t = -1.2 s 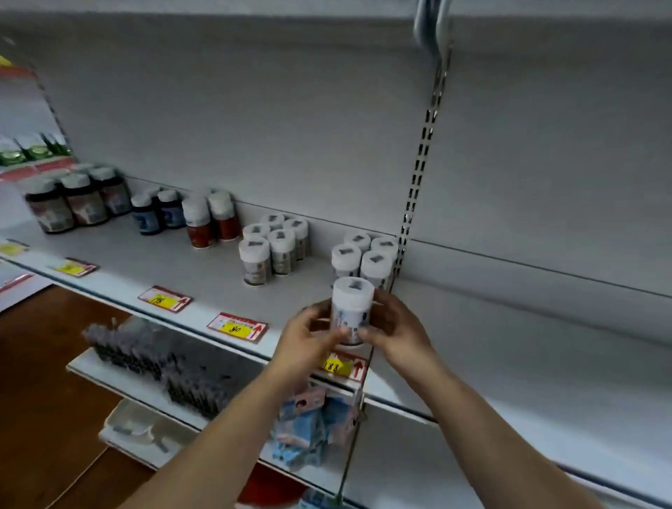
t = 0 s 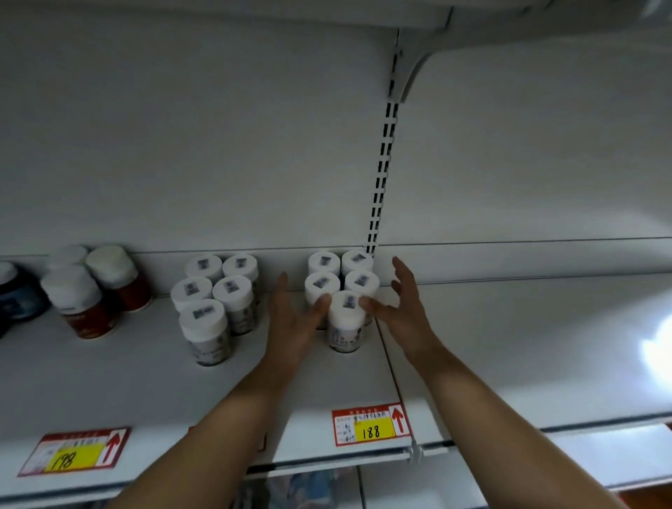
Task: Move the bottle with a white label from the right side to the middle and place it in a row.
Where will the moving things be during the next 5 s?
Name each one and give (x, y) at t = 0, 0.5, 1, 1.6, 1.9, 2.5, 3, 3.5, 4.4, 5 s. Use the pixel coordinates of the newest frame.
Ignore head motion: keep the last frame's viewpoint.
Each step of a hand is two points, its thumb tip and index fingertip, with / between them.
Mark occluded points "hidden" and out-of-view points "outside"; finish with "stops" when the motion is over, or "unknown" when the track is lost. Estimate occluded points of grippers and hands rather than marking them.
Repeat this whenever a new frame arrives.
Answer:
cluster of five white bottles: (215, 302) (215, 302) (215, 302) (215, 302) (215, 302) (217, 300) (229, 301) stops
left hand: (334, 294)/(286, 271) (345, 282)/(329, 260) (347, 288)/(331, 259) (286, 244)/(262, 228) (188, 257)/(179, 241) (202, 277)/(200, 263) (206, 271)/(206, 262) (62, 231)/(59, 219) (70, 266)/(87, 258) (73, 265)/(95, 258)
right hand: (357, 301)/(388, 260) (348, 282)/(354, 261) (350, 288)/(355, 260) (342, 236)/(354, 210) (241, 257)/(259, 235) (224, 276)/(258, 257) (234, 278)/(264, 257) (135, 229)/(167, 202) (94, 280)/(112, 256) (108, 279)/(113, 264)

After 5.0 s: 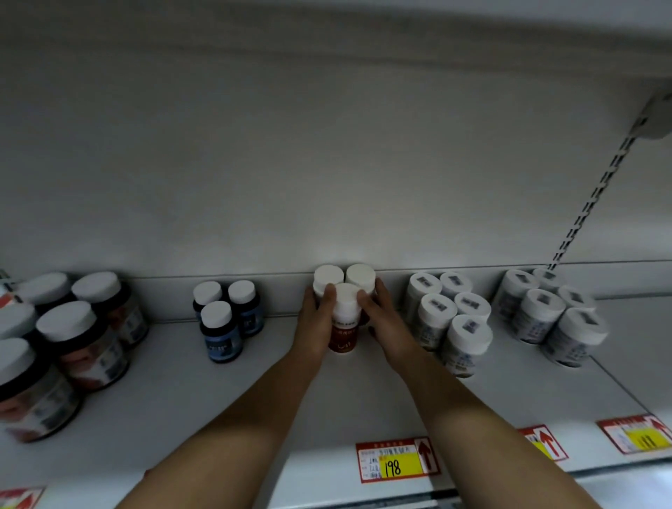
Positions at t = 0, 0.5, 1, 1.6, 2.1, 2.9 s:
left hand: (333, 284)/(331, 276) (242, 248)/(227, 239) (197, 297)/(197, 284) (209, 294)/(205, 283) outside (10, 310)/(28, 289)
right hand: (356, 296)/(356, 283) (297, 248)/(310, 226) (222, 302)/(229, 288) (229, 291)/(250, 278) (83, 277)/(126, 253) (64, 305)/(105, 277)

